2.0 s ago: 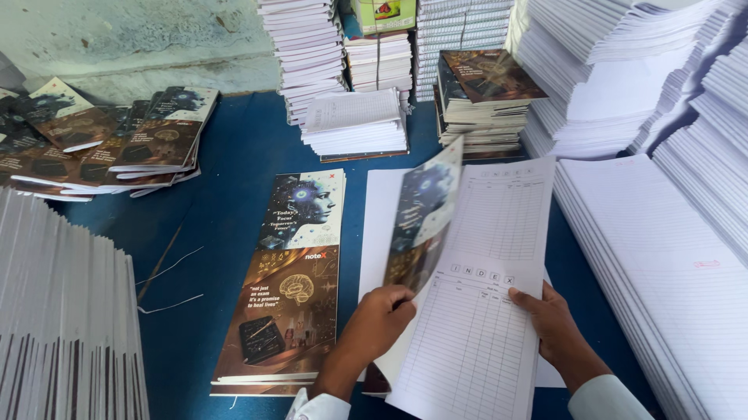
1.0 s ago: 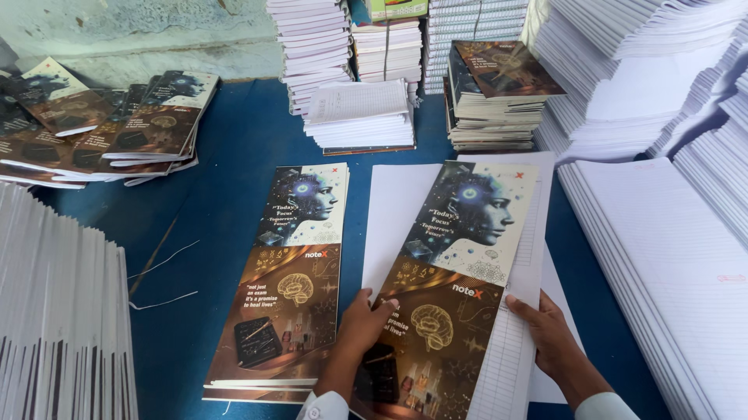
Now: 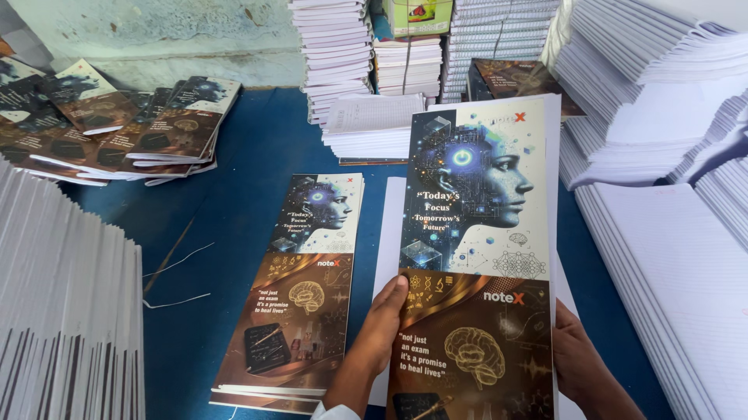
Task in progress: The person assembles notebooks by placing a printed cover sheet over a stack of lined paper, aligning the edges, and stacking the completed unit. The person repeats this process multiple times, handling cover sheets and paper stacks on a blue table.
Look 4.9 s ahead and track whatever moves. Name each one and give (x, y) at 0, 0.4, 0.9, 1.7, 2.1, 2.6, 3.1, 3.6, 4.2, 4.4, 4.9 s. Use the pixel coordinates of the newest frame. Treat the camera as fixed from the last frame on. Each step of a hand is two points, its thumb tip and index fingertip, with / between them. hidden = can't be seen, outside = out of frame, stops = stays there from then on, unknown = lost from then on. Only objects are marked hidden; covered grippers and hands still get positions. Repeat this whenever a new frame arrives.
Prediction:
printed notebook cover: (475, 275) (480, 279) (476, 285) (474, 286) (474, 285) (474, 285) (476, 284) (475, 284) (470, 288) (472, 289) (487, 296)
left hand: (400, 279)/(408, 280) (403, 279)/(418, 279) (393, 273)/(410, 275) (392, 272)/(405, 276) (391, 271)/(402, 277) (390, 272)/(405, 275) (394, 272)/(408, 274) (416, 277)/(421, 278) (419, 285)/(422, 283) (422, 286)/(424, 283) (433, 287)/(434, 282)
right hand: (528, 319)/(518, 296) (531, 325)/(519, 298) (530, 325)/(515, 303) (527, 323)/(513, 303) (530, 328)/(518, 300) (531, 329)/(522, 298) (532, 327)/(521, 302) (522, 328)/(513, 304) (559, 287)/(530, 289) (540, 298)/(537, 286) (531, 303)/(527, 287)

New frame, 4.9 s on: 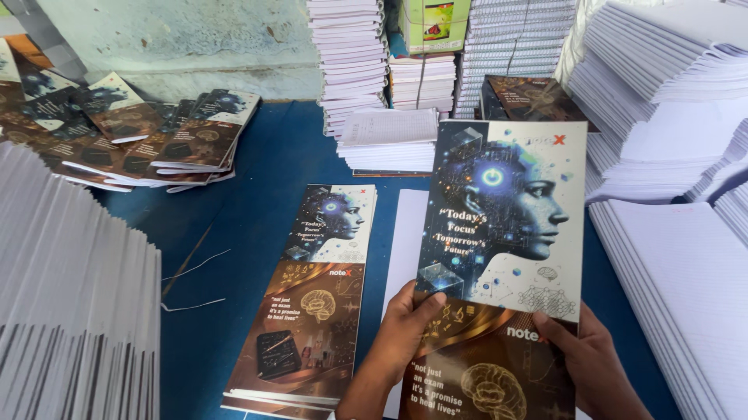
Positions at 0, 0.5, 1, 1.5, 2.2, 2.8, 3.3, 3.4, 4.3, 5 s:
printed notebook cover: (497, 306) (509, 279) (435, 224) (120, 139) outside outside outside outside outside outside
left hand: (444, 296)/(445, 291) (448, 315)/(437, 263) (348, 274)/(351, 213) outside outside outside outside outside outside (169, 170)/(129, 87)
right hand: (541, 314)/(537, 298) (566, 295)/(555, 279) (517, 316)/(495, 274) (196, 407)/(212, 311) outside outside outside outside outside (273, 323)/(305, 280)

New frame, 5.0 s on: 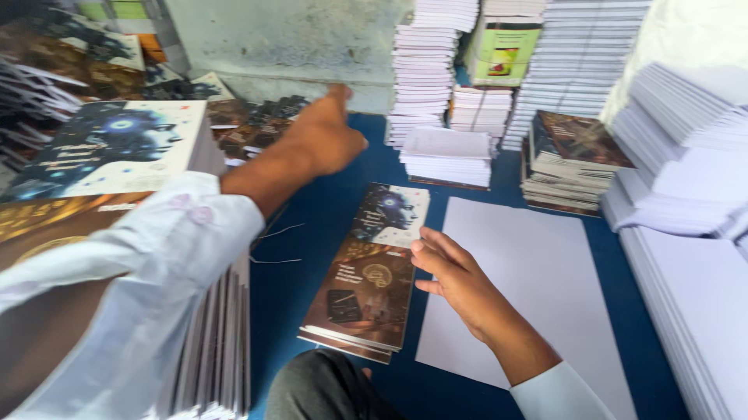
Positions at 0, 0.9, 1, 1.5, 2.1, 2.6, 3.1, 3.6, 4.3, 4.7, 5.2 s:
large white index sheet: (522, 286) (522, 286) (522, 286) (529, 300) (531, 299) (534, 301) (532, 302) (530, 302) (524, 306) stops
folded lined paper bundle: (711, 321) (711, 321) (711, 321) (711, 321) (711, 321) (711, 321) (711, 321) (711, 321) (711, 321) (711, 321) outside
left hand: (361, 142)/(343, 89) (462, 319)/(441, 310) (460, 331)/(434, 319) (459, 334)/(449, 339) (469, 328)/(464, 335) (484, 332)/(462, 341) (467, 300)/(481, 330) (473, 305)/(467, 326) (464, 327)/(453, 329) (453, 329)/(445, 320) (453, 332)/(443, 325)
right hand: (419, 246)/(422, 233) (522, 343)/(529, 344) (519, 352)/(530, 352) (506, 371)/(527, 362) (500, 385)/(512, 366) (489, 390)/(500, 370) (514, 361)/(528, 384) (497, 376)/(504, 384) (565, 344)/(567, 340) (666, 342)/(680, 341) (726, 389)/outside

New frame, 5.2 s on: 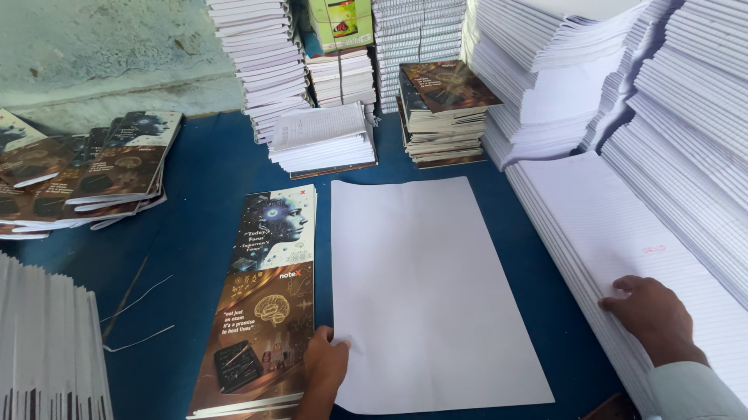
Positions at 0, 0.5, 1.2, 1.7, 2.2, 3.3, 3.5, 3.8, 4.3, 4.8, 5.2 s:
large white index sheet: (421, 280) (420, 280) (422, 280) (421, 280) (423, 282) (409, 295) (403, 295) (394, 294) (388, 293) stops
folded lined paper bundle: (631, 259) (628, 258) (617, 272) (596, 280) (593, 277) (470, 289) (460, 288) (452, 288) (445, 284) stops
left hand: (347, 343)/(337, 337) (347, 342)/(339, 336) (349, 340)/(342, 337) (349, 340)/(341, 334) (347, 341)/(335, 332) (324, 346)/(318, 316) (323, 345)/(321, 314) (325, 339)/(321, 314) (323, 338)/(323, 318) (328, 339)/(330, 320) (328, 338)/(329, 319)
right hand: (599, 302)/(619, 291) (606, 298)/(625, 288) (595, 289)/(623, 290) (604, 295)/(669, 314) (615, 296)/(647, 309) (498, 290)/(502, 284) (486, 290)/(492, 284) (476, 288)/(482, 281) (469, 283)/(474, 278) stops

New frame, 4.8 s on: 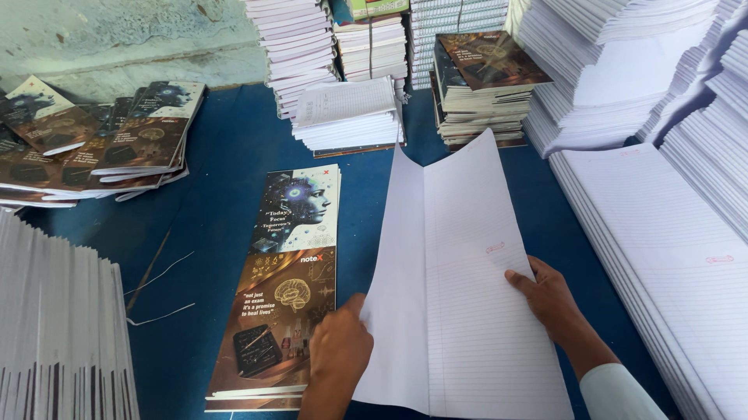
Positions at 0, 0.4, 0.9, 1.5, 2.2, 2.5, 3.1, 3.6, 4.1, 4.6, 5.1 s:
large white index sheet: (418, 280) (418, 279) (418, 279) (419, 278) (445, 265) (460, 264) (462, 256) (445, 245) (446, 251) (456, 268) (459, 264)
folded lined paper bundle: (482, 272) (482, 271) (482, 271) (481, 271) (498, 272) (515, 269) (520, 262) (450, 244) (446, 251) (456, 268) (459, 264)
left hand: (359, 324)/(360, 303) (359, 322)/(360, 302) (359, 322)/(360, 303) (359, 321)/(362, 299) (466, 296)/(469, 297) (390, 297)/(388, 289) (396, 281)/(399, 279) (389, 267)/(387, 244) (394, 264)/(397, 248) (379, 245)/(389, 237) (377, 241)/(401, 238)
right hand: (509, 272)/(514, 266) (509, 271)/(514, 268) (509, 269)/(513, 265) (509, 271)/(514, 267) (503, 276)/(507, 268) (503, 279)/(509, 271) (503, 274)/(502, 264) (504, 272)/(497, 269) (492, 281)/(487, 262) (497, 281)/(484, 282) (505, 278)/(494, 275)

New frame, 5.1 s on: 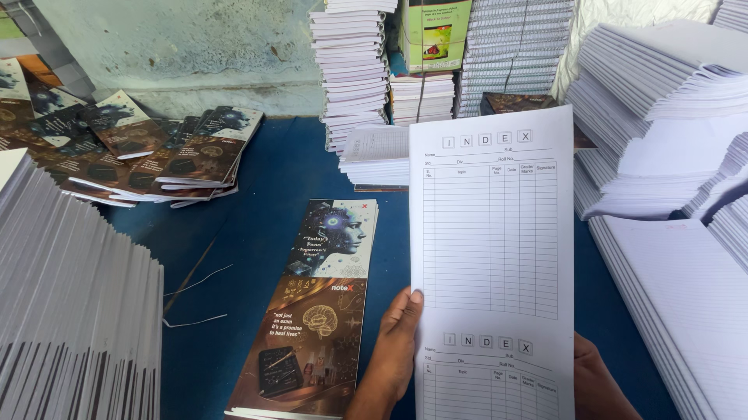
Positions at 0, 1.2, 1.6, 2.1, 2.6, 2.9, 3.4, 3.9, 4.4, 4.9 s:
large white index sheet: (493, 322) (491, 320) (491, 317) (490, 321) (515, 332) (498, 330) (492, 331) (493, 331) (511, 315) (522, 313)
folded lined paper bundle: (493, 322) (491, 320) (491, 317) (490, 321) (515, 332) (498, 330) (492, 331) (493, 331) (511, 315) (522, 313)
left hand: (418, 290)/(439, 289) (423, 291)/(438, 291) (426, 294)/(430, 298) (443, 303)/(446, 295) (457, 315)/(460, 301) (451, 311)/(456, 302) (419, 281)/(430, 280) (422, 285)/(432, 288) (364, 346)/(319, 318) (351, 337)/(338, 343)
right hand: (538, 343)/(526, 338) (534, 340)/(524, 336) (535, 339)/(522, 340) (533, 344)/(521, 348) (583, 321)/(560, 307) (555, 311)/(548, 306) (524, 321)/(526, 315) (523, 325)/(526, 318) (547, 316)/(551, 304) (557, 315)/(564, 302)

